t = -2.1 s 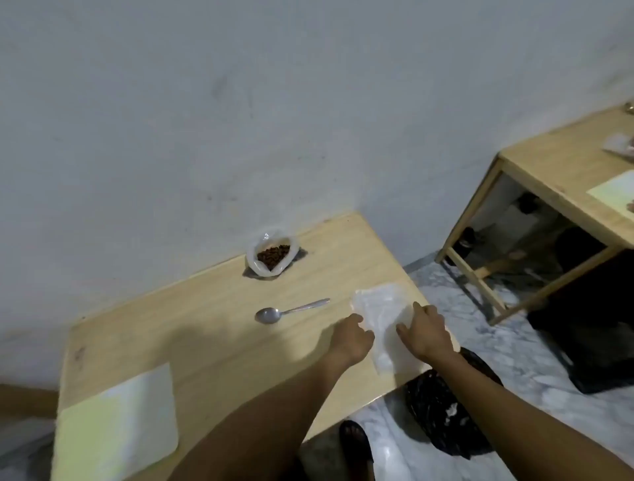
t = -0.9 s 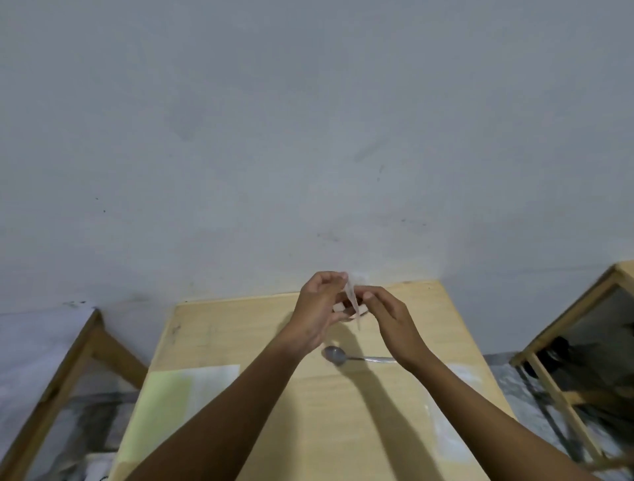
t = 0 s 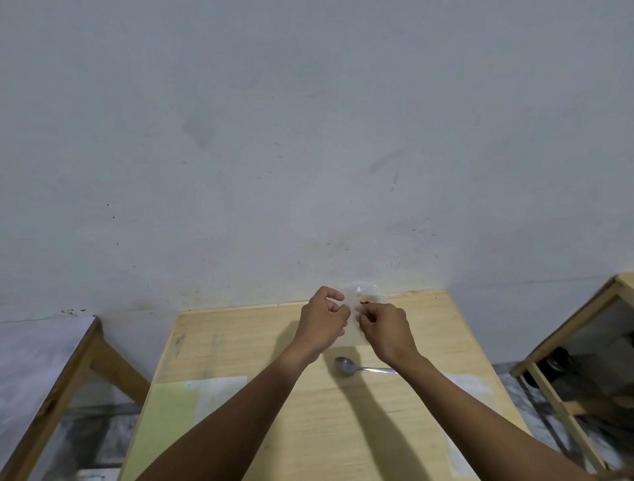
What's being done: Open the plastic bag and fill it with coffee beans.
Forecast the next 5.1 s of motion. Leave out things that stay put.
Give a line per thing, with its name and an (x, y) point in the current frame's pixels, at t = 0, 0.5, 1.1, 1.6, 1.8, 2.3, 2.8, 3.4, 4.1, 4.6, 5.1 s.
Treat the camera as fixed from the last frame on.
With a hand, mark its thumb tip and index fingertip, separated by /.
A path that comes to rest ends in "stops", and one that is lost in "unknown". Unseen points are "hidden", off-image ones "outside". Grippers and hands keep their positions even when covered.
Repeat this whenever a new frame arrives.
metal spoon: (366, 369) (366, 369) (366, 369) (366, 369) (366, 369) (363, 370) (380, 303) (381, 299) (385, 300) (369, 301) (382, 290)
clear zip bag: (352, 319) (340, 320) (332, 318) (325, 338) (311, 344) (302, 341) (307, 326) (319, 324) (321, 321) (322, 319) (317, 326)
left hand: (348, 307)/(343, 298) (329, 323)/(327, 302) (336, 329)/(327, 292) (326, 360)/(316, 326) (313, 361)/(304, 335) (310, 348)/(294, 326) (314, 330)/(299, 314) (323, 330)/(310, 311) (325, 329)/(312, 311) (326, 328)/(314, 308) (321, 334)/(307, 318)
right hand: (366, 316)/(367, 330) (362, 314)/(348, 312) (351, 310)/(343, 307) (344, 327)/(340, 333) (364, 343)/(361, 348) (375, 366)/(376, 367) (400, 316)/(393, 304) (393, 294)/(385, 292) (414, 300)/(405, 296) (394, 299)/(384, 295) (405, 288)/(397, 284)

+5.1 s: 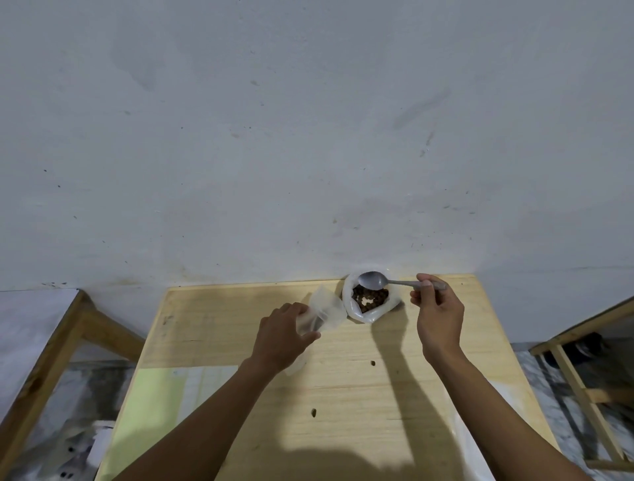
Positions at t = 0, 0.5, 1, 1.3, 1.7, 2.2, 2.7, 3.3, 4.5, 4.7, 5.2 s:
metal spoon: (398, 283) (386, 299) (397, 302) (398, 298) (377, 296) (377, 295) (374, 346) (368, 350) stops
clear zip bag: (317, 319) (318, 316) (322, 315) (324, 312) (324, 310) (312, 315) (299, 325) (315, 324) (348, 309) (344, 316) (342, 320)
left hand: (320, 330)/(306, 308) (323, 330)/(309, 307) (327, 329)/(313, 308) (330, 326)/(316, 304) (327, 323)/(314, 301) (319, 328)/(303, 307) (308, 337)/(292, 317) (323, 336)/(306, 314) (319, 302)/(316, 294) (322, 289)/(319, 289) (336, 297)/(333, 301)
right hand: (428, 283)/(417, 277) (404, 302)/(395, 296) (426, 308)/(416, 300) (431, 304)/(420, 296) (408, 298)/(396, 292) (412, 298)/(401, 292) (404, 344)/(393, 340) (390, 324)/(390, 325) (381, 274)/(375, 288) (372, 281)/(368, 292) (346, 301)/(347, 300)

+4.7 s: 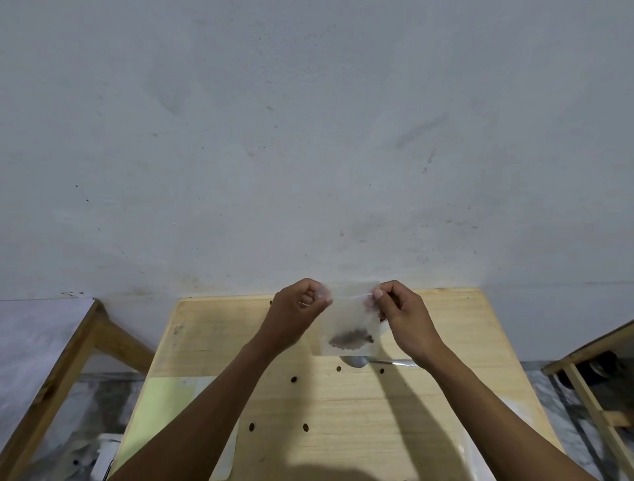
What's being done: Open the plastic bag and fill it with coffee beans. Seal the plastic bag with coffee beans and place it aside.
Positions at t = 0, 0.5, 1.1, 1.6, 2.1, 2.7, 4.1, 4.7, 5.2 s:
clear zip bag: (350, 322) (348, 325) (340, 329) (340, 388) (343, 428) (349, 437) stops
clear zip bag: hidden hidden hidden (502, 452) (502, 452) (502, 452) (394, 348) (357, 319) (348, 312)
left hand: (329, 299)/(325, 298) (342, 306)/(339, 310) (322, 314)/(317, 320) (323, 370)/(319, 352) (328, 428)/(308, 375) (401, 398)/(401, 383) (373, 314)/(360, 313) (353, 306)/(355, 310) (353, 308)/(352, 307)
right hand: (377, 291)/(373, 302) (352, 310)/(353, 309) (361, 316)/(368, 320) (367, 348)/(373, 358) (358, 411)/(361, 393) (455, 391)/(457, 372) (418, 330)/(407, 322) (358, 314)/(353, 301) (359, 320)/(349, 321)

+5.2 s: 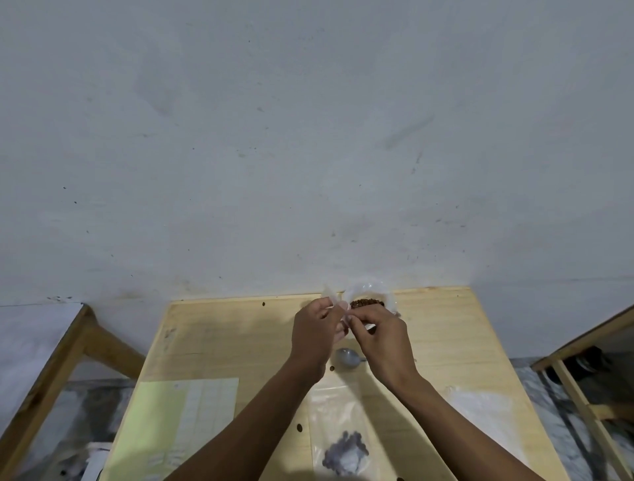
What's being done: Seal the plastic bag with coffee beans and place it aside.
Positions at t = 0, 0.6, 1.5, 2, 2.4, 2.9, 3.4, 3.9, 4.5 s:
metal spoon: (363, 359) (363, 359) (363, 359) (363, 359) (363, 359) (363, 359) (363, 359) (368, 358) (368, 331)
clear zip bag: (340, 309) (330, 303) (337, 312) (348, 329) (348, 332) (348, 332) (341, 326) (305, 323) (308, 315)
left hand: (345, 307)/(344, 305) (342, 307)/(342, 315) (341, 321)/(314, 300) (371, 360)/(344, 307) (358, 356)/(331, 311) (352, 355)/(332, 316) (346, 351)/(321, 315) (307, 343)/(286, 318) (312, 336)/(290, 311)
right hand: (352, 318)/(341, 320) (362, 303)/(363, 315) (368, 300)/(372, 308) (375, 311)/(382, 316) (373, 317)/(379, 320) (377, 316)/(383, 319) (365, 318)/(371, 322) (391, 366)/(387, 362) (398, 339)/(394, 344)

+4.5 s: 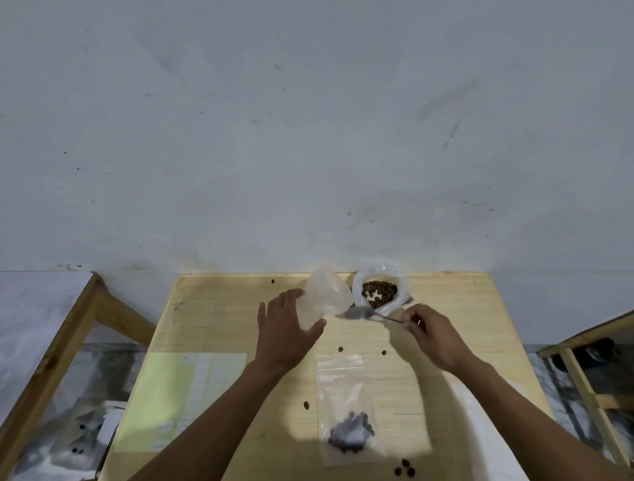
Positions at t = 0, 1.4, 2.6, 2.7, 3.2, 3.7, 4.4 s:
metal spoon: (383, 317) (389, 300) (394, 275) (402, 278) (391, 285) (389, 300) (395, 285)
clear zip bag: (321, 299) (322, 310) (335, 304) (334, 304) (333, 301) (332, 299) (339, 297)
left hand: (323, 318)/(302, 291) (324, 330)/(302, 303) (337, 325)/(318, 293) (336, 326)/(317, 294) (332, 320)/(313, 292) (333, 319)/(315, 291) (342, 319)/(322, 287)
right hand: (411, 325)/(407, 329) (410, 306)/(402, 300) (427, 274)/(416, 269) (431, 275)/(420, 271) (410, 286)/(400, 282) (403, 303)/(396, 301) (424, 282)/(412, 280)

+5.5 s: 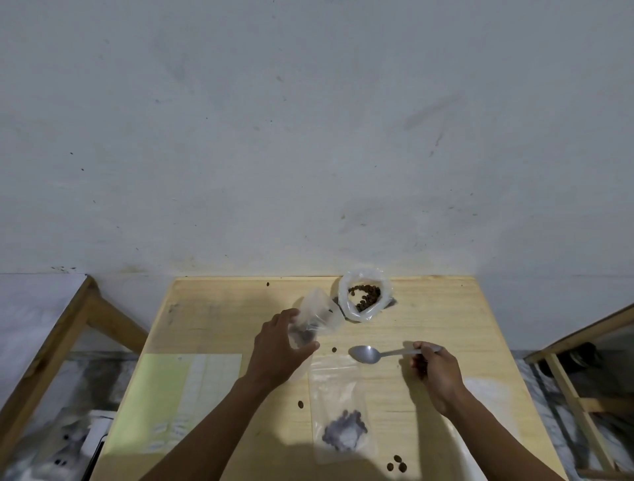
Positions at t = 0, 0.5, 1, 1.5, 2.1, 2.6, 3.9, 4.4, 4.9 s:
clear zip bag: (314, 319) (330, 312) (351, 312) (358, 314) (346, 321) (337, 327) (342, 404) (339, 412) (341, 407)
left hand: (319, 343)/(298, 312) (334, 336)/(313, 301) (330, 305)/(329, 291) (333, 298)/(330, 291) (335, 295)/(333, 298) (323, 290)/(325, 295) (332, 411)/(313, 353) (327, 399)/(301, 349) (432, 388)/(428, 380)
right hand: (426, 351)/(412, 351) (411, 335)/(418, 331) (374, 292)/(371, 292) (379, 287)/(379, 292) (349, 300)/(353, 298) (343, 293)/(347, 299) (356, 395)/(360, 360) (356, 397)/(355, 359) (479, 396)/(499, 378)

